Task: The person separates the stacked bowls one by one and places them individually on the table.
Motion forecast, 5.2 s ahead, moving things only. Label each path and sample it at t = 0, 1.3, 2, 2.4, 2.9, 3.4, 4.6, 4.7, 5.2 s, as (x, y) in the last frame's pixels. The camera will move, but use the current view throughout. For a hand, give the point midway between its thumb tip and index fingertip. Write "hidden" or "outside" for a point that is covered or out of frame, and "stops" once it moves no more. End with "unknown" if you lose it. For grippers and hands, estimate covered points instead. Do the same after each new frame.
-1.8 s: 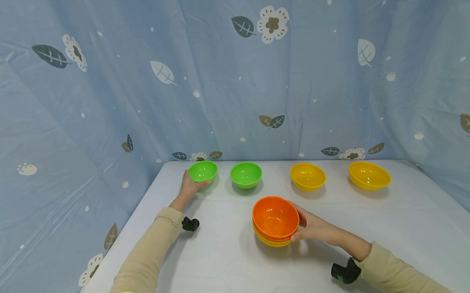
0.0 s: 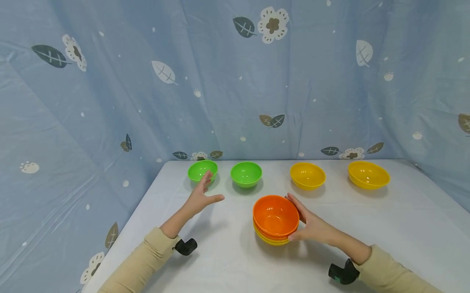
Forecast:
orange plastic bowl: (276, 216) (276, 216) (276, 216) (275, 215) (275, 213) (282, 206) (320, 195) (323, 195) (337, 197)
left hand: (214, 184) (253, 209) (263, 217) (265, 218) stops
right hand: (286, 216) (284, 217) (283, 215) (280, 216) (279, 214) (288, 207) (327, 197) (331, 198) (345, 199)

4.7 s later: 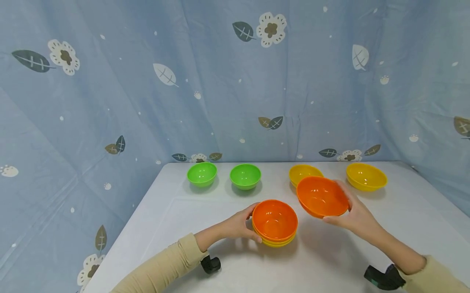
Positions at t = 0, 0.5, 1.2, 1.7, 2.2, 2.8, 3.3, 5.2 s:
orange plastic bowl: (322, 197) (336, 198) (358, 203) (372, 205) (378, 207) (382, 209) (384, 211) (387, 218)
right hand: (330, 199) (343, 200) (367, 204) (383, 208) (390, 208) (395, 211) (396, 214) (399, 222)

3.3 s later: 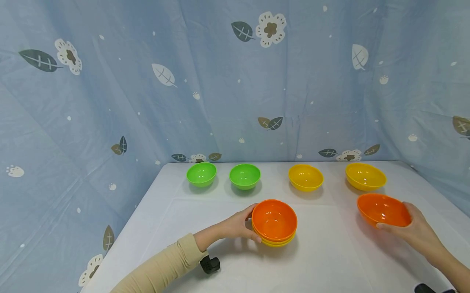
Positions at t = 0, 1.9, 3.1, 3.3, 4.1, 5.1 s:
right hand: (396, 214) (398, 222) (375, 204) (367, 204) (336, 207) (305, 215)

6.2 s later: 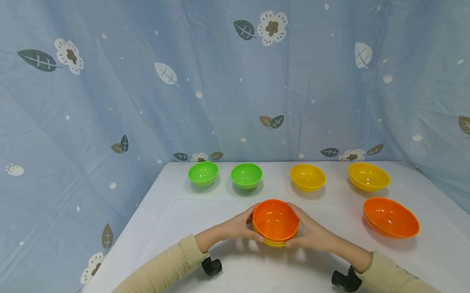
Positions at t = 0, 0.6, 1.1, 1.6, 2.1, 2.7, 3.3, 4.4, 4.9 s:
orange plastic bowl: (275, 220) (275, 220) (275, 218) (279, 215) (292, 208) (309, 206) (317, 209) (317, 216) (317, 216)
right hand: (285, 225) (280, 223) (280, 221) (285, 216) (298, 210) (314, 207) (323, 211) (323, 219) (323, 220)

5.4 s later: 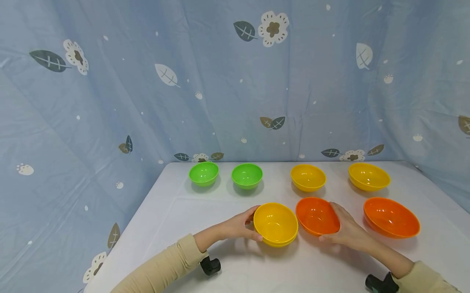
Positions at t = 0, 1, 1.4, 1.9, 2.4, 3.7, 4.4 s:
yellow plastic bowl: (275, 224) (275, 224) (275, 224) (275, 224) (275, 224) (271, 225) (263, 224)
left hand: (263, 223) (261, 221) (262, 219) (264, 221) (266, 223) (262, 220) (255, 216)
right hand: (324, 222) (311, 219) (295, 222) (288, 223) stops

